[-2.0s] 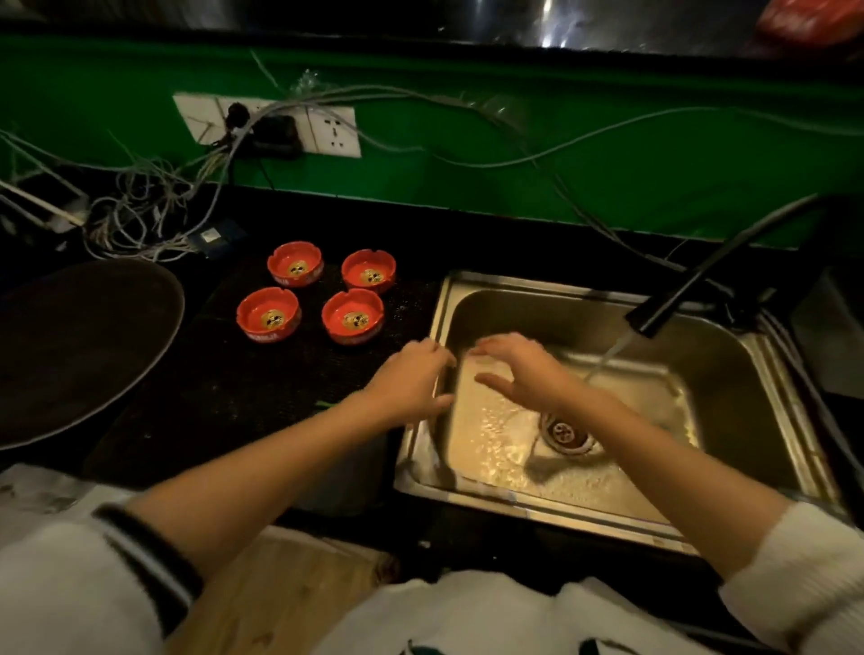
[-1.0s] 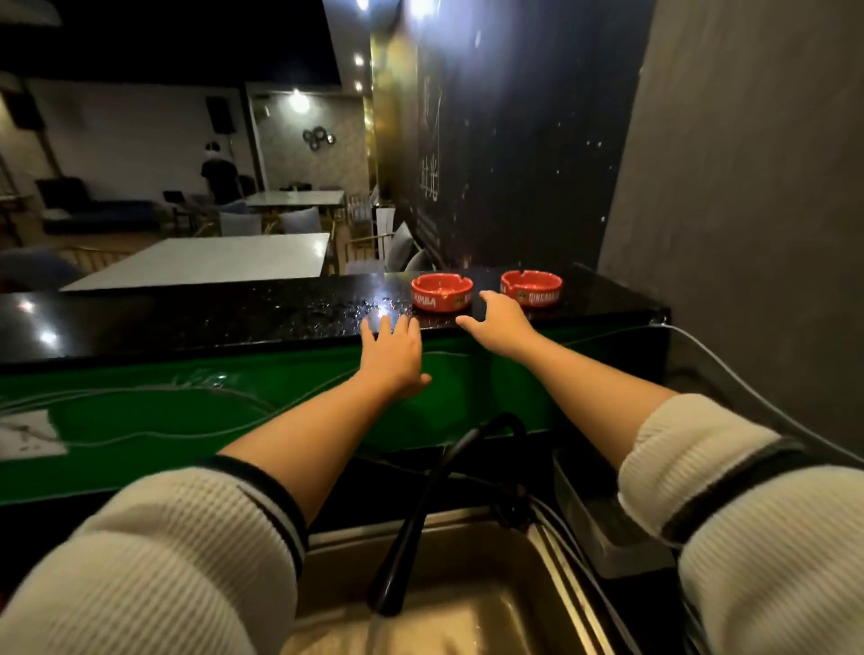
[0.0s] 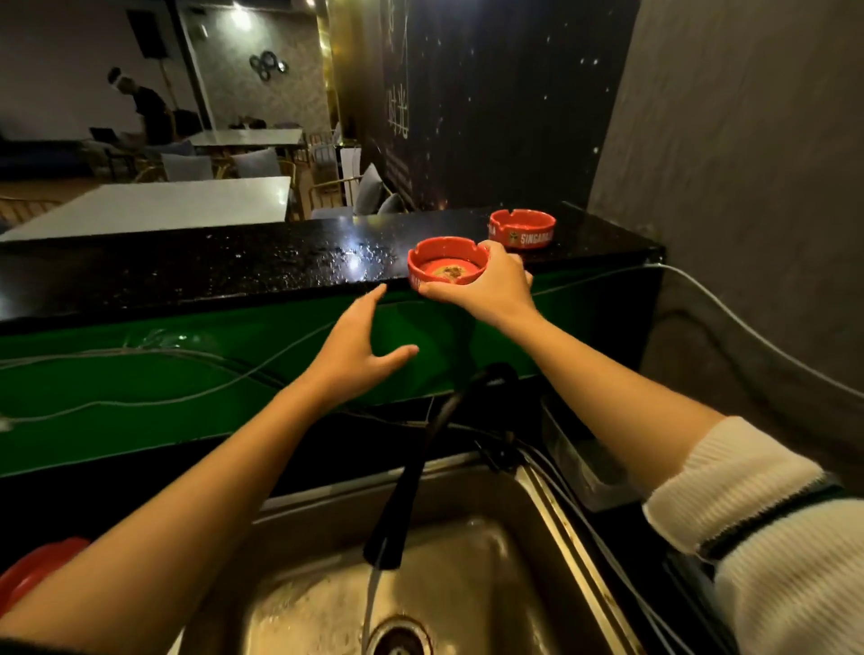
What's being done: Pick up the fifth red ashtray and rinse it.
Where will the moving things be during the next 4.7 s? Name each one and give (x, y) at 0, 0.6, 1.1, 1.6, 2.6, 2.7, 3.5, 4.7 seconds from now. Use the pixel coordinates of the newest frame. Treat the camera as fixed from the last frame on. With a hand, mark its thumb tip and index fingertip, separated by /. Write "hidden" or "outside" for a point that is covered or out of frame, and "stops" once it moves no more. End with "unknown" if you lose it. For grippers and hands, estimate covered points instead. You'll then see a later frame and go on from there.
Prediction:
red ashtray: (448, 266) (364, 584) outside (381, 610) (384, 609) (386, 600) (347, 633) (358, 633)
left hand: (416, 350)/(382, 286) outside/(319, 550) outside outside/(354, 581) outside/(359, 595) outside/(360, 579) outside/(324, 611) outside/(350, 615)
right hand: (421, 286)/(475, 250) outside/(381, 531) outside/(366, 644) outside/(398, 570) outside/(399, 571) outside/(402, 562) outside/(364, 603) outside/(374, 601)

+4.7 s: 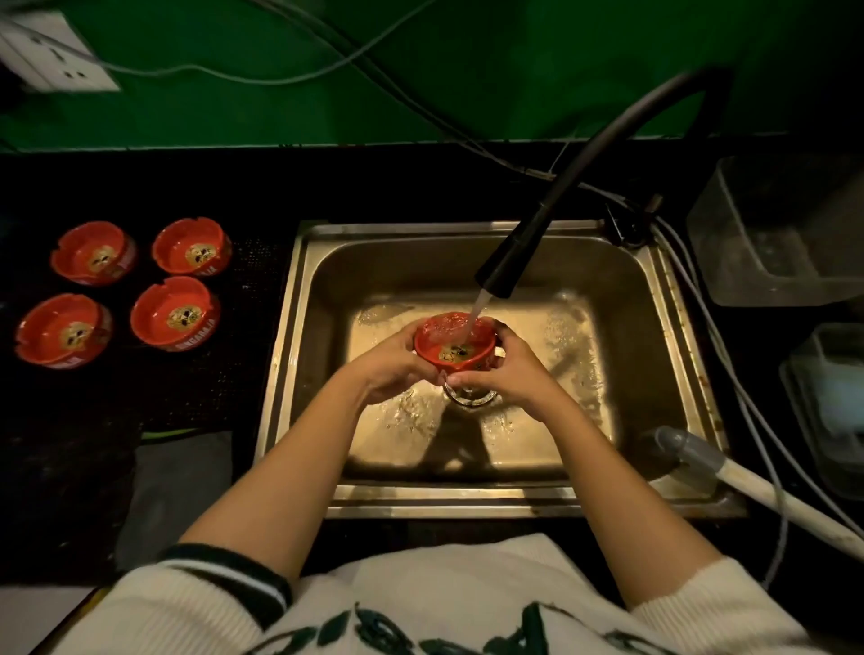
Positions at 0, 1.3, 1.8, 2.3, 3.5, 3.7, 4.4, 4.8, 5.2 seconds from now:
red ashtray: (455, 342) (454, 350) (466, 344) (460, 343) (452, 368) (425, 370) (195, 407) outside outside
left hand: (433, 389)/(449, 328) (457, 405)/(439, 331) (456, 393)/(457, 312) (470, 393)/(452, 312) (463, 390)/(446, 300) (429, 391)/(440, 280) (307, 388)/(278, 321) (92, 419)/(30, 379) (73, 445)/(7, 385)
right hand: (444, 385)/(471, 323) (446, 351)/(461, 315) (453, 399)/(481, 315) (448, 393)/(479, 302) (437, 398)/(486, 314) (428, 399)/(473, 303) (328, 356)/(348, 355) (287, 391)/(329, 370) (295, 364)/(316, 344)

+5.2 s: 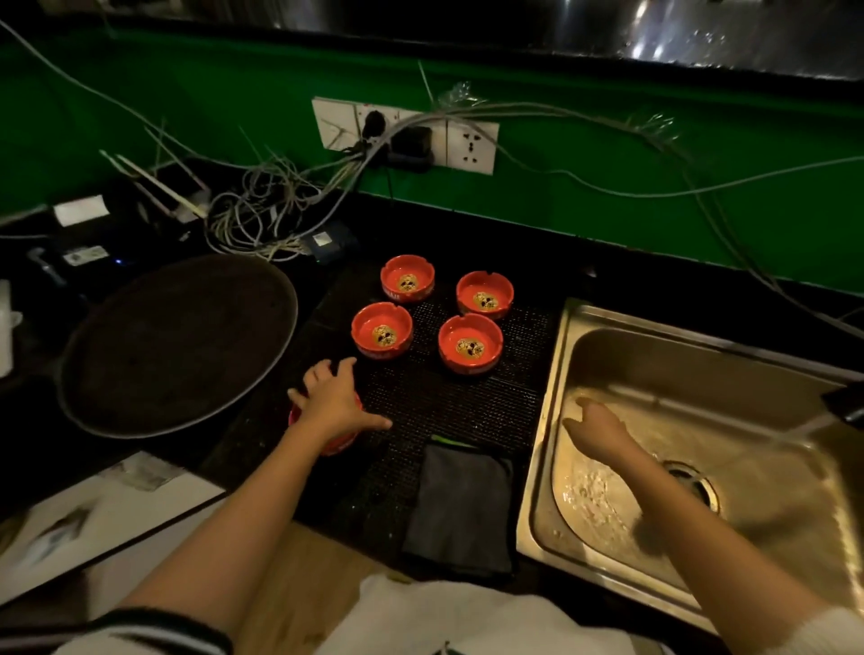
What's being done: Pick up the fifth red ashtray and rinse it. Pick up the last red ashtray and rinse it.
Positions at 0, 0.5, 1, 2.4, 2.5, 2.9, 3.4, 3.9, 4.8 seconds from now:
red ashtray: (325, 423) hidden hidden hidden hidden (346, 419) stops
red ashtray: outside outside outside outside outside outside (795, 490) (793, 463) (762, 466)
left hand: (388, 424)/(351, 359) (631, 375)/(651, 299) outside outside outside outside (769, 543)/(762, 454) (795, 523)/(768, 436) (767, 519)/(733, 443)
right hand: (565, 420)/(576, 407) (727, 343)/(754, 305) outside outside outside outside (800, 548)/(815, 466) (787, 518)/(811, 447) (772, 511)/(769, 447)

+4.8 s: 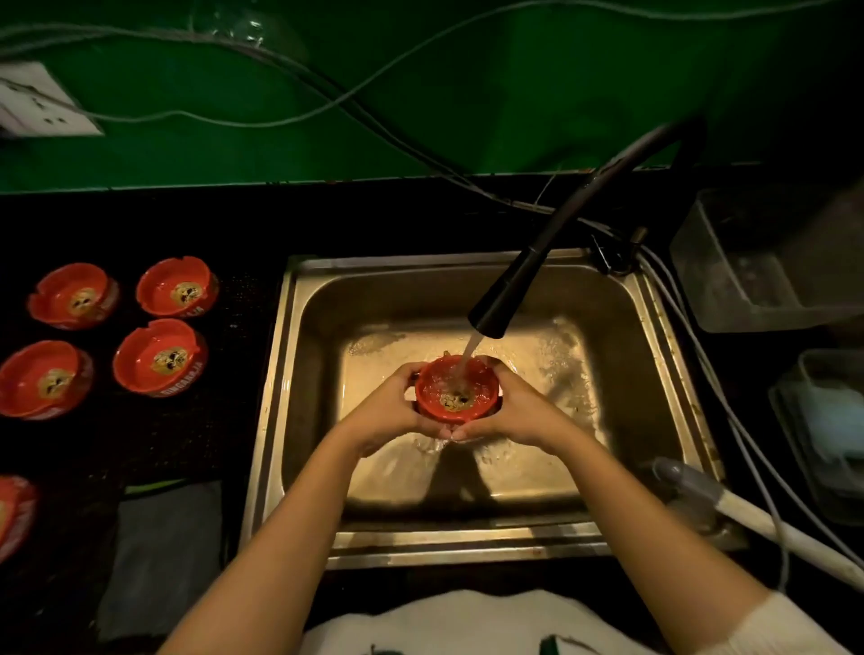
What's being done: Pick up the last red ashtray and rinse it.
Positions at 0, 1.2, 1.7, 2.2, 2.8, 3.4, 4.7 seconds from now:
red ashtray: (456, 389) (454, 396) (476, 371) (460, 383) (455, 354) (464, 386) (461, 376)
left hand: (452, 445)/(439, 371) (440, 444)/(439, 372) (471, 420)/(462, 341) (453, 436)/(444, 357) (455, 388)/(437, 313) (447, 430)/(451, 362) (466, 427)/(441, 344)
right hand: (450, 439)/(465, 365) (442, 446)/(466, 376) (465, 418)/(494, 342) (451, 434)/(475, 350) (434, 397)/(479, 325) (460, 435)/(474, 359) (457, 434)/(476, 343)

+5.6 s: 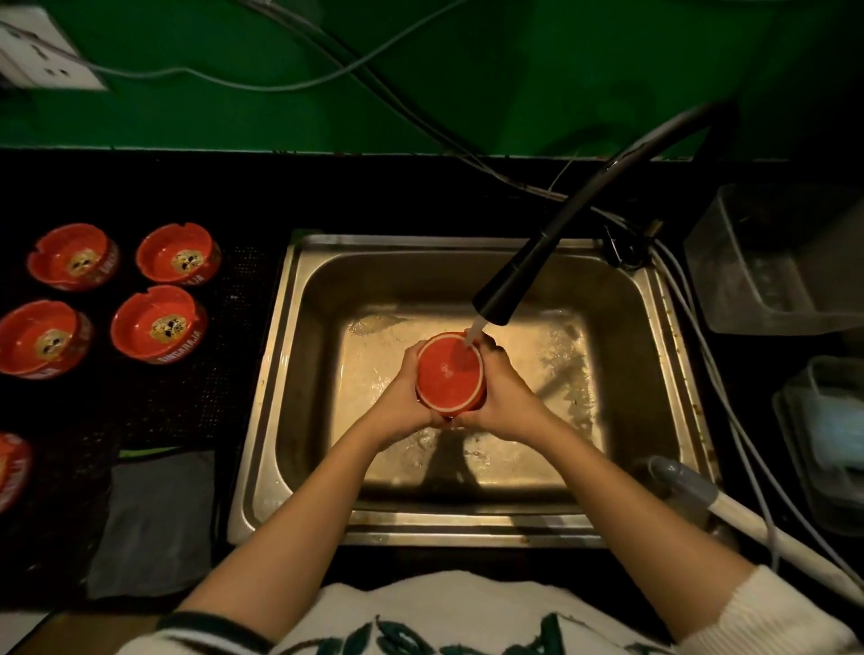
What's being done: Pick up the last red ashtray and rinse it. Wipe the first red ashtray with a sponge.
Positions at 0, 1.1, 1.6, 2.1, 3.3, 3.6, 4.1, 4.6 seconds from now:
red ashtray: (451, 373) (456, 376) (456, 374) (431, 357) (330, 396) (231, 421) outside (16, 491)
dark gray sponge cloth: (154, 523) (154, 523) (154, 523) (154, 523) (154, 523) (154, 523) (154, 523) (171, 506)
left hand: (456, 425)/(436, 344) (474, 417)/(447, 337) (460, 435)/(441, 305) (445, 417)/(414, 310) (368, 417)/(311, 353) (274, 450)/(213, 385) (20, 486)/outside (42, 521)/(4, 456)
right hand: (435, 421)/(461, 335) (439, 421)/(476, 339) (439, 436)/(479, 334) (549, 304)/(556, 279) (560, 356)/(569, 334) (391, 445)/(396, 422) (41, 566)/(150, 450) (174, 552)/(158, 509)

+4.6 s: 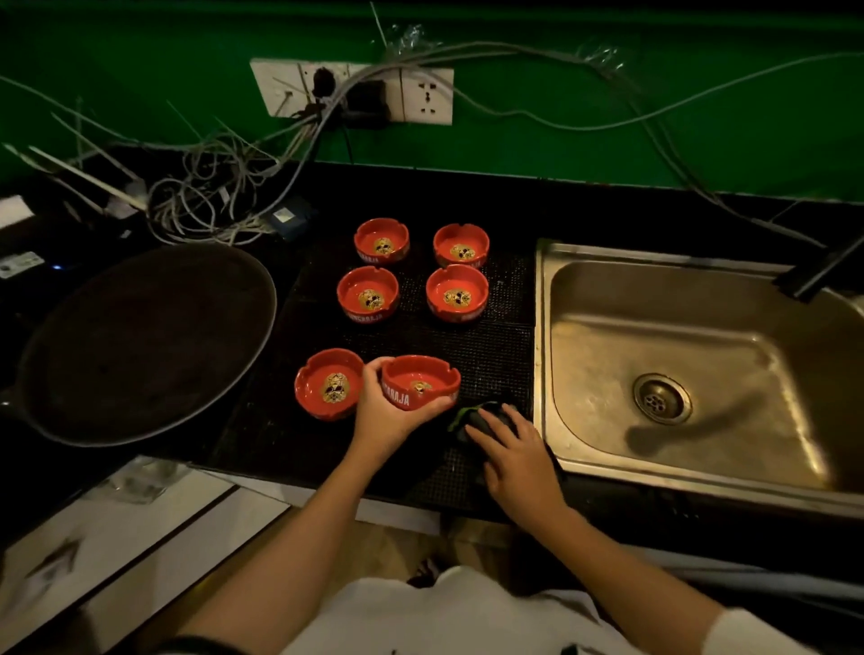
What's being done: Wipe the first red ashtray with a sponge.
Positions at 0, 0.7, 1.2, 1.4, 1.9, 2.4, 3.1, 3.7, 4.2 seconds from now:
red ashtray: (419, 384) (440, 425) (438, 425) (446, 425) (454, 423) (454, 421) (457, 418) (450, 412) (453, 399)
dark gray sponge cloth: (489, 429) (445, 427) (438, 423) (442, 427) (459, 423) (454, 421) (460, 413) (455, 405) (455, 397)
left hand: (451, 404)/(398, 360) (472, 467)/(400, 402) (459, 456)/(414, 399) (458, 469)/(429, 392) (469, 464)/(394, 382) (486, 466)/(402, 387) (480, 457)/(439, 382) (477, 442)/(424, 390) (486, 431)/(421, 377)
right hand: (488, 469)/(471, 433) (467, 443)/(440, 432) (436, 428)/(430, 392) (443, 442)/(426, 418) (463, 443)/(430, 422) (450, 436)/(444, 421) (453, 433)/(439, 422) (460, 431)/(433, 421) (455, 412)/(436, 401)

